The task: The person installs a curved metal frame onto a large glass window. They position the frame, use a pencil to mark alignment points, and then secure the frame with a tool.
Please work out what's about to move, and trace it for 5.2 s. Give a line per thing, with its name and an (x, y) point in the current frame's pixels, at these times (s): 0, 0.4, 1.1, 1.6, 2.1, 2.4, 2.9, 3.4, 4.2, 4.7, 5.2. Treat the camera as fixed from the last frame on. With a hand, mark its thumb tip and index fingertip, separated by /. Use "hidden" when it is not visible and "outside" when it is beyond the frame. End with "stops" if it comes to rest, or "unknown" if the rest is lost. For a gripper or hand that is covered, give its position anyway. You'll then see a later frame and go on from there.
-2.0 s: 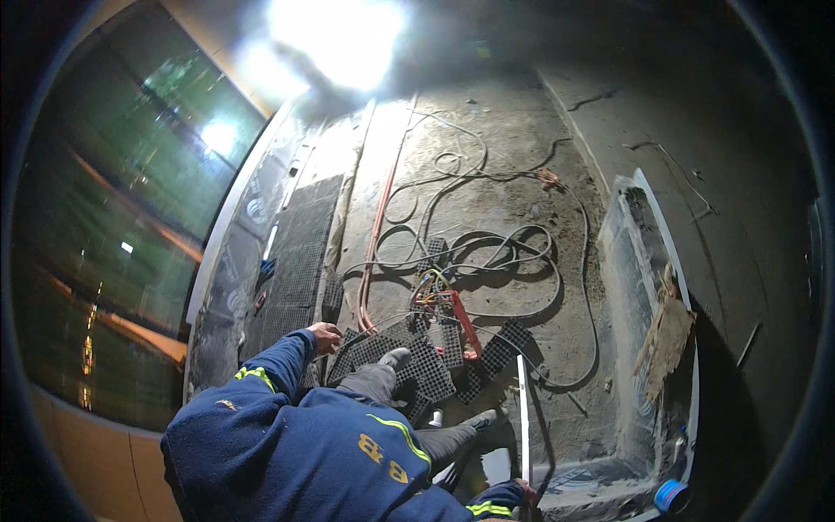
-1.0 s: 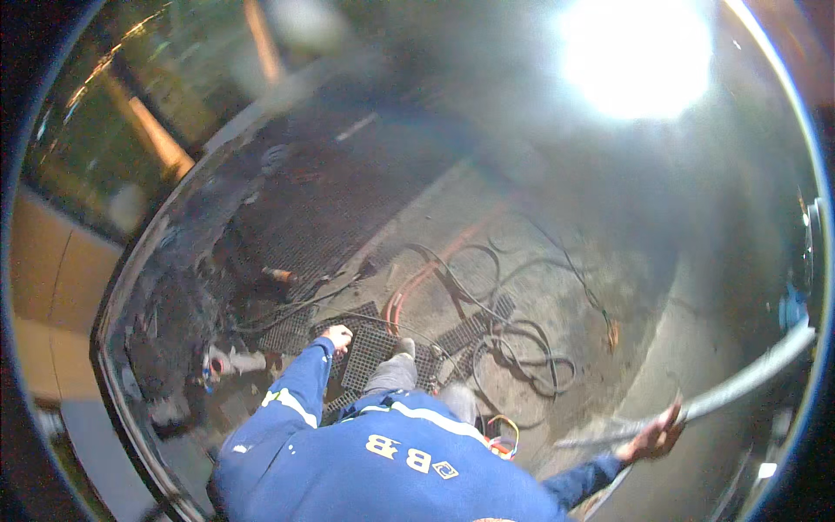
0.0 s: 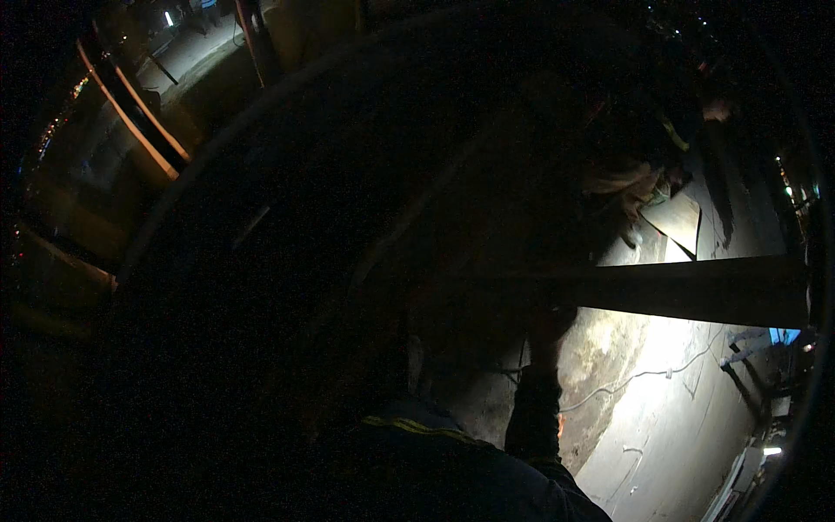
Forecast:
long metal frame strip: (613, 287) (566, 155) (549, 102) (519, 72) (502, 37) (498, 41) (483, 35) (452, 37) (438, 45) stops
yellow pencil: hidden hidden hidden (507, 77) (496, 37) (488, 43) (481, 34) (451, 36) stops
left hand: (322, 392)/(321, 392) (367, 261)/(363, 260) (483, 135)/(475, 133) (473, 100)/(465, 103) (470, 49)/(463, 49) (474, 47)/(466, 49) (469, 41)/(464, 40) (437, 46)/(436, 42) (402, 63)/(391, 64) stops
right hand: (537, 283)/(533, 281) (508, 170)/(507, 178) (529, 100)/(530, 113) (499, 76)/(501, 83) (490, 34)/(493, 43) (484, 40)/(488, 47) (476, 32)/(480, 36) (450, 36)/(458, 38) (448, 41)/(452, 39) stops

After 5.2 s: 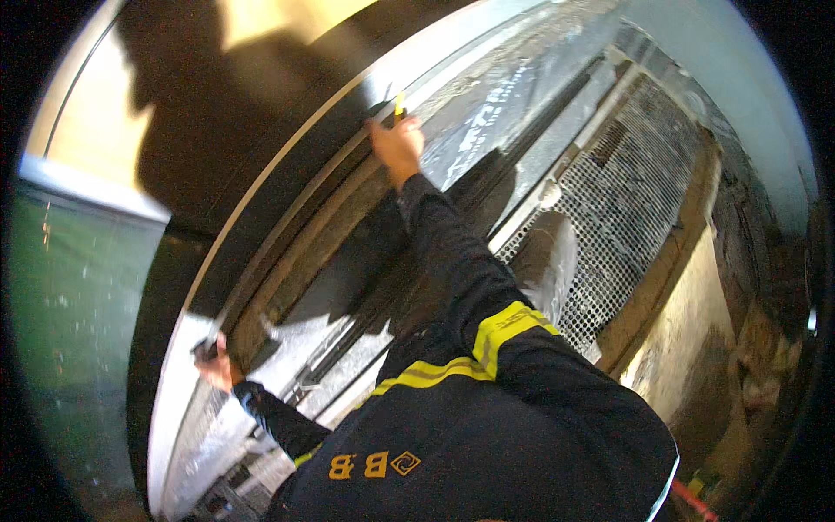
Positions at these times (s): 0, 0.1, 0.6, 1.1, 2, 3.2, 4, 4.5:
long metal frame strip: (339, 163) (336, 167) (335, 166) (331, 160) (329, 170) (274, 241) (278, 231) (314, 210)
yellow pencil: (399, 106) (394, 113) (390, 111) (383, 114) (392, 112) (400, 116) (400, 119) (386, 129)
left hand: (218, 334)/(198, 345) (214, 343)/(196, 360) (210, 346)/(198, 348) (209, 340)/(195, 344) (210, 350)/(198, 357) (205, 337)/(195, 348) (203, 339)/(191, 349) (292, 249)/(278, 244)
right hand: (369, 123)/(406, 124) (362, 125)/(398, 127) (360, 128)/(394, 130) (359, 127)/(387, 131) (361, 126)/(385, 135) (379, 117)/(390, 123) (373, 123)/(382, 118) (365, 136)/(378, 136)

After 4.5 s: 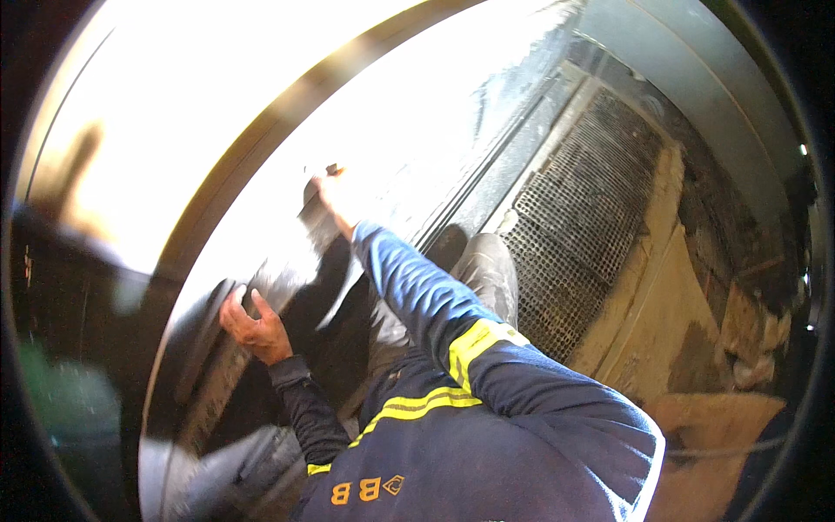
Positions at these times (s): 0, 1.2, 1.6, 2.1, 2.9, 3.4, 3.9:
long metal frame strip: (271, 254) (303, 189) (306, 187) (302, 190) (293, 190) (295, 191) (289, 197)
yellow pencil: (337, 171) (409, 98) (411, 97) (412, 95) (407, 100) stops
left hand: (252, 292)/(239, 288) (249, 261)/(207, 230) (249, 262)/(207, 230) (249, 261)/(208, 230) (244, 265)/(205, 237) stops
right hand: (317, 180)/(330, 178) (388, 93)/(402, 86) (388, 92)/(392, 89) (397, 88)/(404, 83) (386, 103)/(377, 96) (384, 98)/(385, 100) (378, 100)/(381, 104)

